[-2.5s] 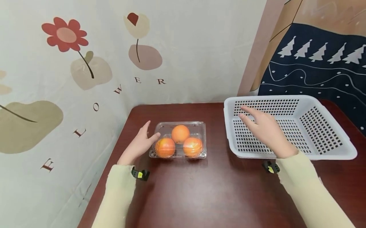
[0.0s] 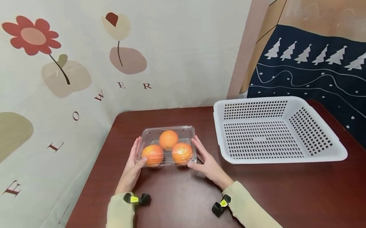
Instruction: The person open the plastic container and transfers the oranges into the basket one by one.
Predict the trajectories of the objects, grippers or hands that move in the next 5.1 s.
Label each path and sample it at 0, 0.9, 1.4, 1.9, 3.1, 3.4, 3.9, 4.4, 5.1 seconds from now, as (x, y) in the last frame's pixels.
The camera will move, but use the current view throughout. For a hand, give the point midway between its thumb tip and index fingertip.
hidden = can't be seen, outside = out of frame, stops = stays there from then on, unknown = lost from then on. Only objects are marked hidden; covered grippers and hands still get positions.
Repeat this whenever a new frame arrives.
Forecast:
left hand: (137, 149) (142, 153) stops

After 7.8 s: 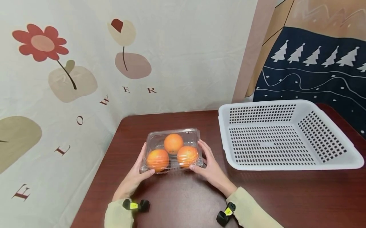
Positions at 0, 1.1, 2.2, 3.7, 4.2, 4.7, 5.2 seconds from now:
clear plastic clamshell container: (173, 151) (172, 150) (172, 150) (173, 153) (174, 157) stops
left hand: (144, 157) (144, 157) (143, 155) (140, 153) stops

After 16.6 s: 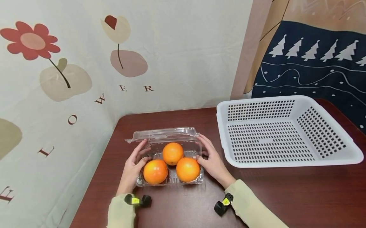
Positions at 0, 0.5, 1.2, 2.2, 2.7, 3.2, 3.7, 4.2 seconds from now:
clear plastic clamshell container: (169, 156) (169, 155) (169, 153) (170, 151) (170, 149) stops

